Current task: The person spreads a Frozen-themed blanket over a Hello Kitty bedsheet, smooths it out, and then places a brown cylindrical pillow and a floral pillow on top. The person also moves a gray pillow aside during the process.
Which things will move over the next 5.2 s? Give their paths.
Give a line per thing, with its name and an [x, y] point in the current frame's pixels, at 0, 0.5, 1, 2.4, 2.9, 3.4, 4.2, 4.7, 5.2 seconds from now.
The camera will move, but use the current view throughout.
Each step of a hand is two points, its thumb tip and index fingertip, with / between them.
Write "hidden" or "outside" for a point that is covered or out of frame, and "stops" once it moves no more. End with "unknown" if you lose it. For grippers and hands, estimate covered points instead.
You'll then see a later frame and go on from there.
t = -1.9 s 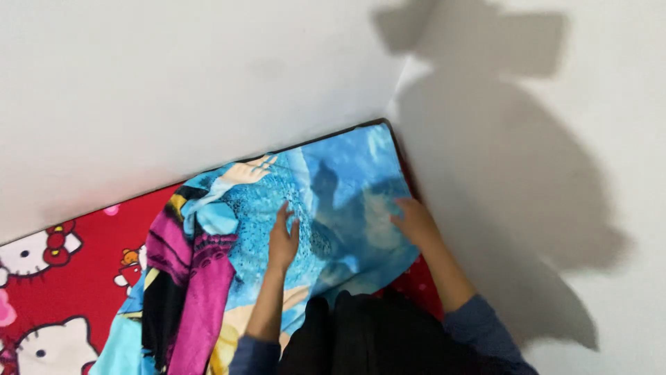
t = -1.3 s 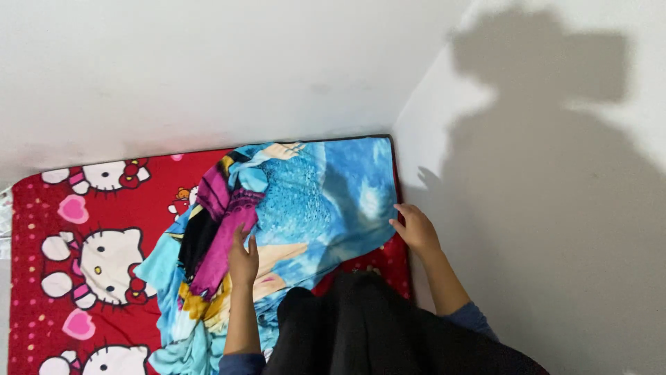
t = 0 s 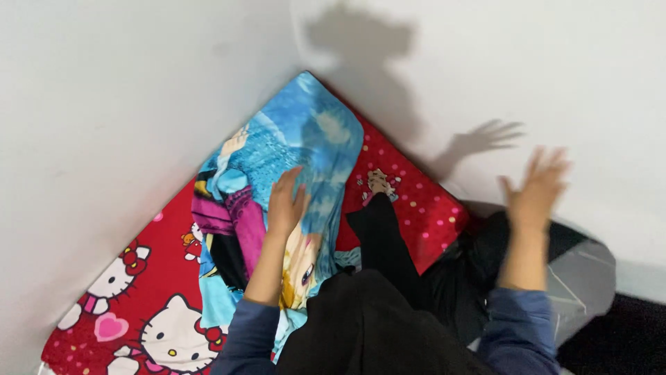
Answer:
blue Frozen-themed blanket: [276, 203] [276, 203] [276, 203] [276, 203] [276, 203] [286, 217] [268, 211] [288, 192] [305, 185]
left hand: [303, 185]/[298, 169] [300, 208]/[297, 192] [293, 225]/[287, 210] [338, 285]/[334, 269] [317, 291]/[313, 278] [299, 283]/[289, 272] [180, 279]/[165, 282] [323, 248]/[323, 242] [393, 215]/[392, 214]
right hand: [497, 177]/[542, 147] [503, 235]/[539, 209] [513, 247]/[547, 223] [466, 277]/[471, 259] [419, 258]/[421, 247] [357, 239]/[357, 233] [386, 223]/[390, 218] [365, 205]/[371, 200] [462, 133]/[467, 132]

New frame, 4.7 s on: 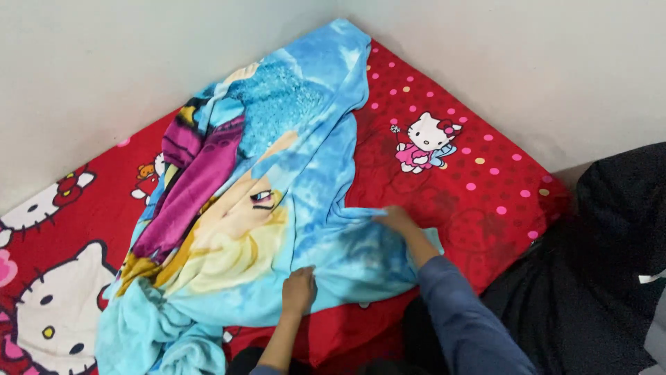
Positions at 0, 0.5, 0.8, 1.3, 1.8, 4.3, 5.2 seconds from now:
blue Frozen-themed blanket: [265, 198] [288, 181] [304, 171] [304, 167] [275, 192] [306, 247] [263, 240]
left hand: [312, 278]/[313, 269] [416, 218]/[414, 219] [361, 233]/[341, 220] [367, 225]/[361, 214] [322, 244]/[314, 237] unknown
right hand: [372, 218]/[380, 214] [500, 110]/[507, 110] [448, 138]/[450, 134] [464, 112]/[470, 114] [429, 136]/[454, 116] [377, 178]/[405, 152] [372, 123]/[387, 104]

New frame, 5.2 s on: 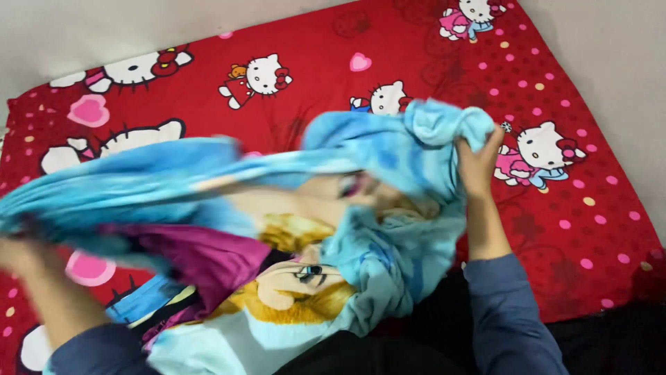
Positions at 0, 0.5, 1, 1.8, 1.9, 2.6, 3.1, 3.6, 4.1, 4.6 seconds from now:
blue Frozen-themed blanket: [291, 234] [235, 256] [223, 256] [213, 266] [215, 263] [296, 149] [324, 142] [341, 148] [374, 101] [436, 108]
left hand: [40, 218]/[59, 198] [308, 264]/[300, 244] [294, 219]/[292, 213] [278, 218]/[258, 183] [286, 224]/[262, 182] [93, 32]/[94, 40] [164, 38]/[163, 35] [223, 77]/[220, 70] [245, 93]/[245, 87] [299, 148]/[297, 153]
right hand: [454, 141]/[482, 123] [409, 233]/[421, 222] [367, 213]/[380, 209] [345, 214]/[354, 197] [371, 188]/[362, 183] [553, 21]/outside [580, 1]/outside [522, 35]/[522, 54] [560, 29]/[557, 23] outside

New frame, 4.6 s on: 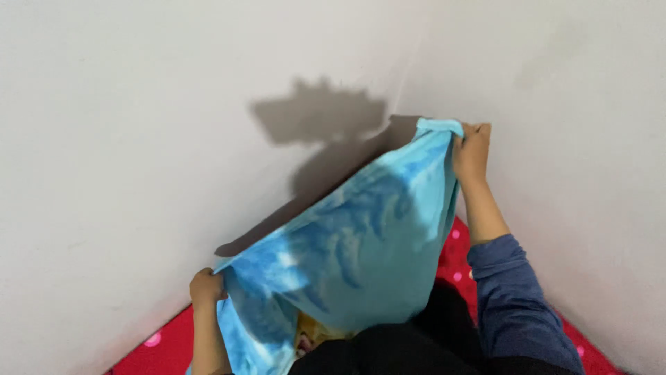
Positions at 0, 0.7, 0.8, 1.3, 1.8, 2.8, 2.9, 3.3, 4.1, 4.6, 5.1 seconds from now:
blue Frozen-themed blanket: [338, 260] [360, 296] [358, 298] [360, 289] [364, 287] [330, 281] [330, 281] [330, 281] [330, 281] [302, 305] [320, 301]
left hand: [218, 270]/[217, 274] [252, 278]/[255, 276] [271, 274]/[262, 272] [299, 259]/[278, 261] [301, 261]/[279, 264] [336, 339]/[306, 284] [331, 345]/[305, 288] [321, 341]/[297, 290] [285, 301]/[281, 261] outside/[365, 359] [390, 366]/[392, 343]
right hand: [459, 129]/[456, 123] [442, 178]/[436, 171] [438, 186]/[435, 173] [434, 202]/[443, 186] [433, 209]/[440, 197] [399, 292]/[391, 240] [399, 292]/[386, 241] [388, 281]/[369, 235] [392, 306]/[424, 289] [395, 348]/[395, 348] [415, 330]/[430, 319]

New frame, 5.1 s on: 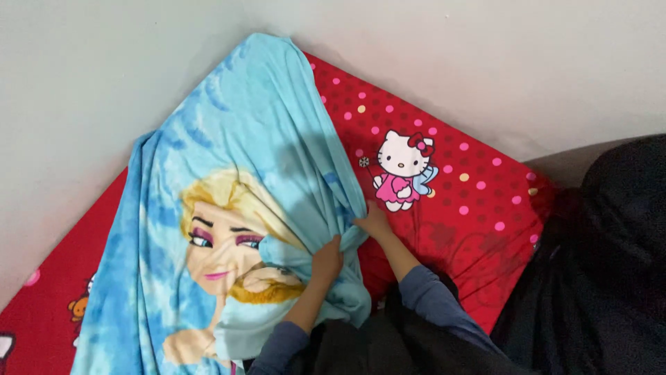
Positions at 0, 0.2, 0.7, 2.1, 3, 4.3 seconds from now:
blue Frozen-themed blanket: [229, 224] [223, 211] [245, 190] [213, 194] [248, 183] [260, 161]
left hand: [340, 252]/[336, 235] [349, 219]/[346, 202] [434, 192]/[417, 157] [191, 190]/[187, 181] [457, 210]/[455, 195] [353, 226]/[347, 204]
right hand: [350, 216]/[363, 203] [362, 197]/[362, 198] [445, 112]/[447, 111] [385, 135]/[385, 123] [482, 117]/[480, 123] [472, 173]/[475, 180]

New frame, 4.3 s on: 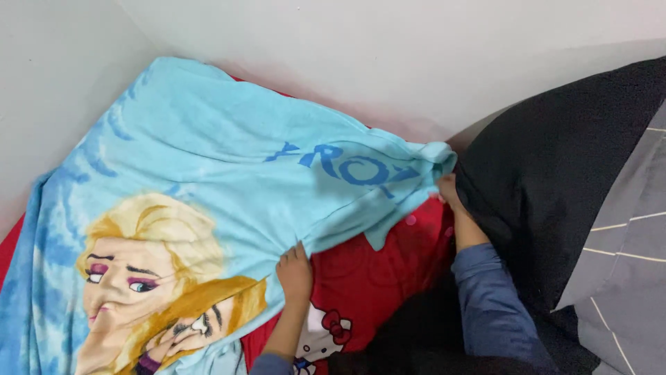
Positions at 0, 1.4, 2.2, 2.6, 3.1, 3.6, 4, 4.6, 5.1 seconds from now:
blue Frozen-themed blanket: [198, 214] [209, 224] [210, 222] [220, 225] [223, 236] [230, 233] [222, 243] [222, 288] [228, 310]
left hand: [310, 260]/[300, 239] [330, 267]/[327, 249] [349, 299]/[339, 264] [354, 334]/[366, 319] [316, 281]/[305, 267] [332, 304]/[318, 265] [334, 321]/[311, 263] [342, 332]/[319, 278] [334, 337]/[312, 283]
right hand: [433, 181]/[438, 187] [429, 161]/[445, 144] [459, 227]/[458, 201] [474, 201]/[480, 188] [441, 192]/[450, 192] [432, 193]/[440, 174] [474, 205]/[504, 189] [493, 226]/[484, 202] [324, 308]/[314, 277]

